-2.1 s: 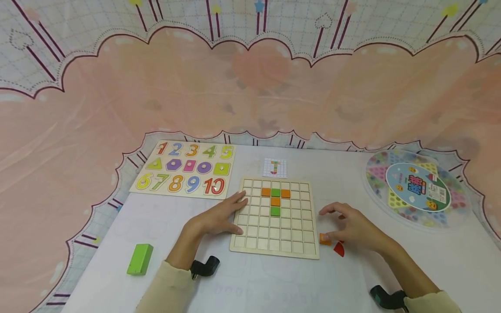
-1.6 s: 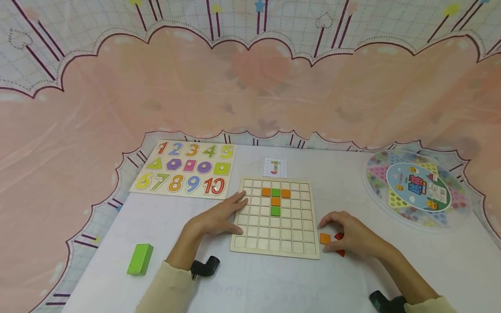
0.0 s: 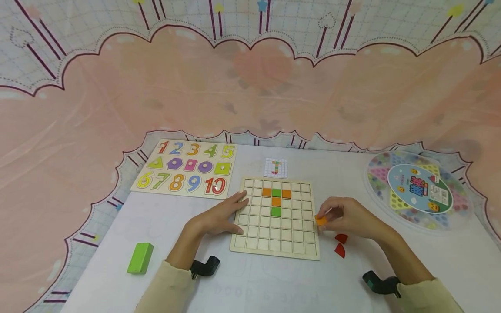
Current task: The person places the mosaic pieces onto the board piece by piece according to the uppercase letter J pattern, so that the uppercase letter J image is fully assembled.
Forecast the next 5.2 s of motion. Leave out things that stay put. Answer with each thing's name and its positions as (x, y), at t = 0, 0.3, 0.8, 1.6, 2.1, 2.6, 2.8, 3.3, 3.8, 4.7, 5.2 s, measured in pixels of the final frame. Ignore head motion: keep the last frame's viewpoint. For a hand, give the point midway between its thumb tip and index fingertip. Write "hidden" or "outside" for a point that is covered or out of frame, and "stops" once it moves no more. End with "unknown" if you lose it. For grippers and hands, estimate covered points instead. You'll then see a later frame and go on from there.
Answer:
orange square tile: (321, 221) (308, 218) (281, 217) (275, 222) stops
right hand: (314, 224) (299, 221) (274, 220) (268, 225) (268, 225) (268, 225) (268, 226) (278, 219) (319, 225) (333, 238) (332, 239)

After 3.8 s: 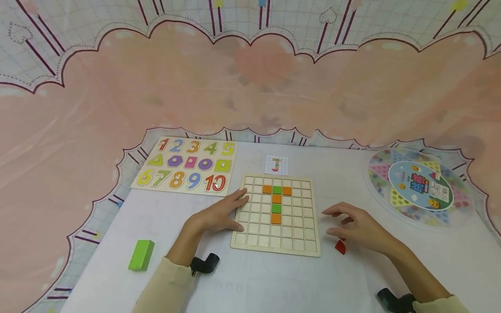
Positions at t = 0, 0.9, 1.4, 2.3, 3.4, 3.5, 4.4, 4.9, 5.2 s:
red quarter-circle tile: (342, 235) (342, 235) (342, 234) (338, 224) (291, 223) (288, 224) (274, 229) stops
right hand: (319, 222) (333, 235) (332, 236) (327, 226) (284, 226) (280, 226) (266, 233) stops

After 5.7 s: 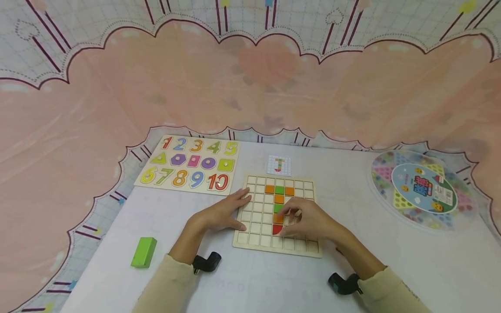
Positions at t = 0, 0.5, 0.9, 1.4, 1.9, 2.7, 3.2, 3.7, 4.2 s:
red quarter-circle tile: (342, 249) (342, 249) (342, 249) (342, 249) (343, 247) (333, 229) (321, 209) (304, 209) (281, 218)
right hand: (273, 226) (314, 224) (335, 241) (331, 249) (331, 245) (326, 231) (313, 210) (296, 208) (273, 220)

